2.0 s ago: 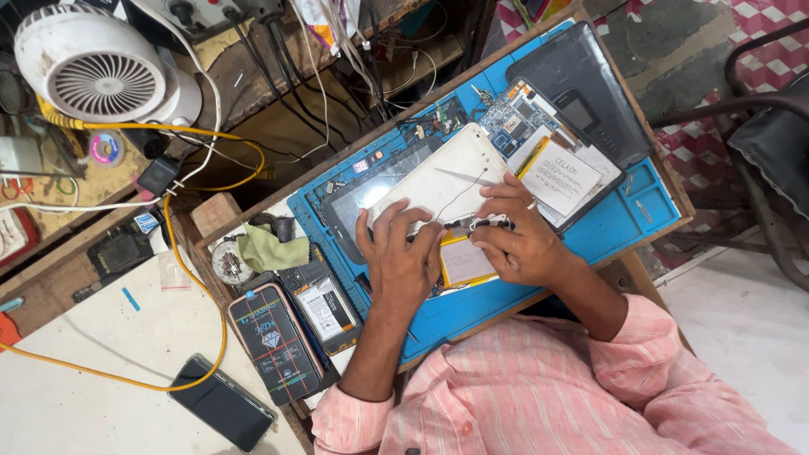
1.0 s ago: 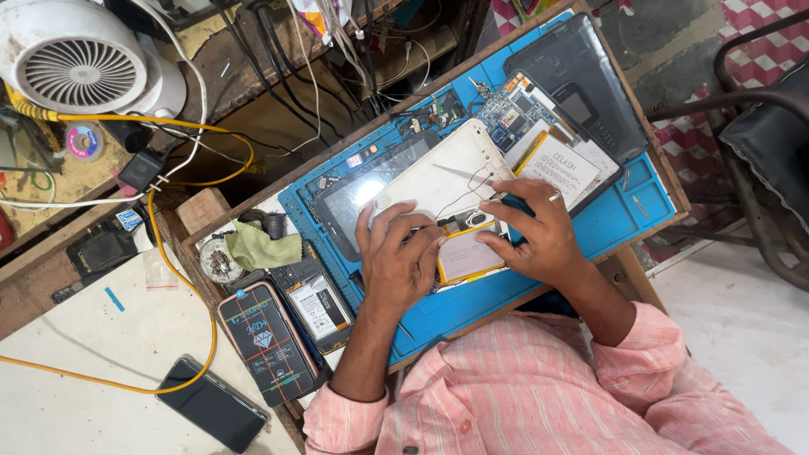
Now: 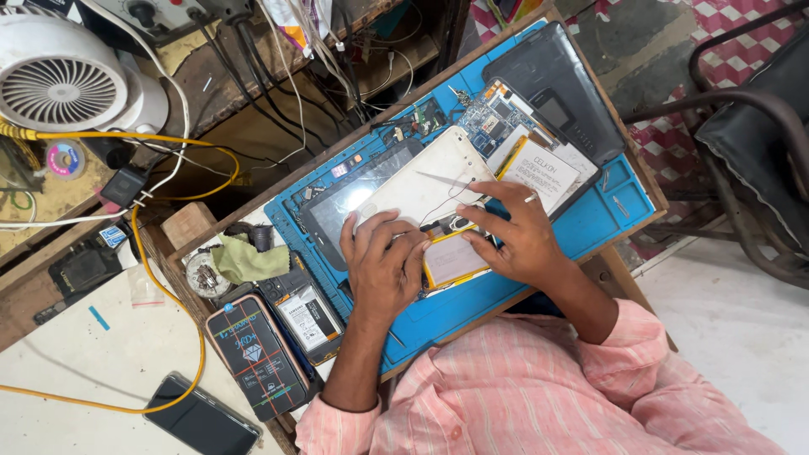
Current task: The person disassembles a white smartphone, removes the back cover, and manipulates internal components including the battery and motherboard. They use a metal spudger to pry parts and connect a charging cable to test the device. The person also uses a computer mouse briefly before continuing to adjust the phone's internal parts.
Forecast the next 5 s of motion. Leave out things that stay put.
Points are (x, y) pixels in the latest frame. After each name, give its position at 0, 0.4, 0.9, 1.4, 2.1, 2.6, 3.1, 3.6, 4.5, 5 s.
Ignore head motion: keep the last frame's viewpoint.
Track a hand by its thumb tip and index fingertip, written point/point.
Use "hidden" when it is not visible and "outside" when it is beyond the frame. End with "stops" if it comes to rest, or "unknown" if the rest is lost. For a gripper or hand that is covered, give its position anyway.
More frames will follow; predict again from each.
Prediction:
small black phone speaker with thin wires: (434, 230) (434, 230) hidden hidden hidden hidden (391, 157) (408, 164) (436, 161) (408, 162)
thin metal spudger: (451, 182) (447, 181) (443, 175) (443, 172) (444, 153) (451, 149) (447, 147) (449, 157) hidden hidden
left hand: (423, 242)/(424, 237) (423, 241)/(424, 237) (431, 234)/(431, 230) (427, 226)/(424, 224) (416, 193)/(413, 194) (412, 182)/(414, 169) (398, 176)/(402, 172) (426, 201)/(420, 174) (441, 207)/(449, 174) (424, 203)/(424, 174)
right hand: (466, 237)/(461, 211) (464, 234)/(462, 216) (480, 224)/(475, 216) (473, 215)/(471, 209) (464, 177)/(468, 171) (458, 153)/(456, 155) (457, 160)/(458, 158) (463, 170)/(458, 155) (501, 145)/(507, 97) (514, 138)/(522, 86)

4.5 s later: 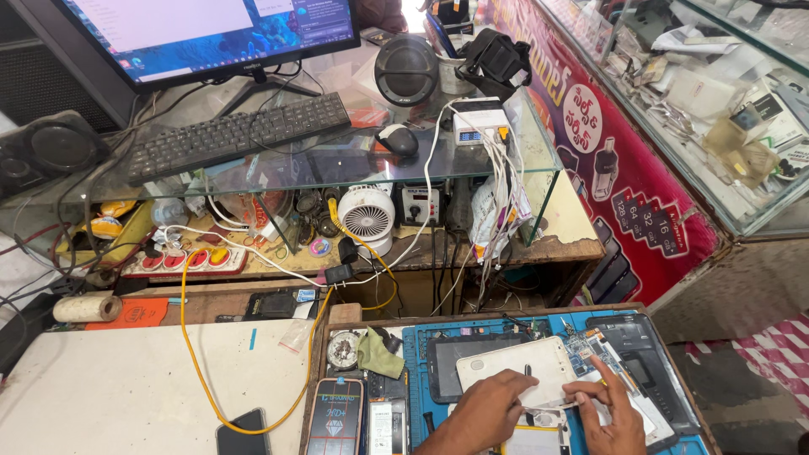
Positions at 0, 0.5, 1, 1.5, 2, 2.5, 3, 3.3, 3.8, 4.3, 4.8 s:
small black phone speaker with thin wires: (527, 370) (506, 358) (507, 362) (496, 361) (493, 355) (489, 359) (489, 361) (490, 362) (488, 369) (497, 377) (509, 387)
left hand: (519, 411)/(534, 387) (506, 397)/(515, 374) (505, 393)/(507, 380) (499, 376)/(493, 358) (501, 361)/(496, 338) (496, 366)/(491, 346) (491, 372)/(488, 351) (491, 374)/(485, 354) (492, 377)/(485, 365) (501, 387)/(497, 376) (511, 398)/(507, 386)
right hand: (581, 395)/(596, 358) (597, 390)/(611, 353) (606, 394)/(602, 367) (596, 371)/(598, 347) (579, 354)/(581, 348) (591, 361)/(593, 347) (593, 366)/(597, 350) (597, 369)/(604, 354) (592, 377)/(599, 365) (569, 378)/(578, 361) (527, 397)/(527, 378)

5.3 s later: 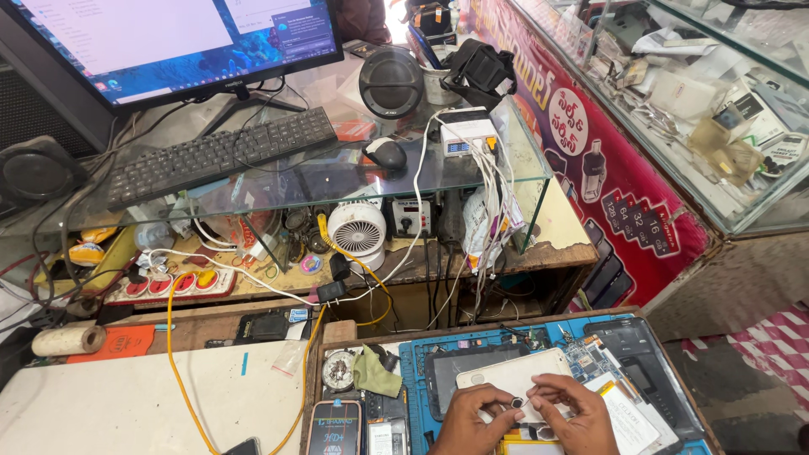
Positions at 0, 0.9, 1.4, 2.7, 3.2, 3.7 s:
small black phone speaker with thin wires: (516, 402) (510, 399) (499, 395) hidden hidden hidden
left hand: (519, 413)/(513, 406) (515, 414)/(506, 405) (505, 407)/(503, 402) (517, 395)/(516, 392) (502, 405)/(498, 404) (496, 434)/(493, 426)
right hand: (536, 402)/(535, 381) (540, 403)/(536, 396) (536, 409)/(533, 402) (529, 384)/(520, 378) (527, 392)/(528, 384) (533, 412)/(533, 391)

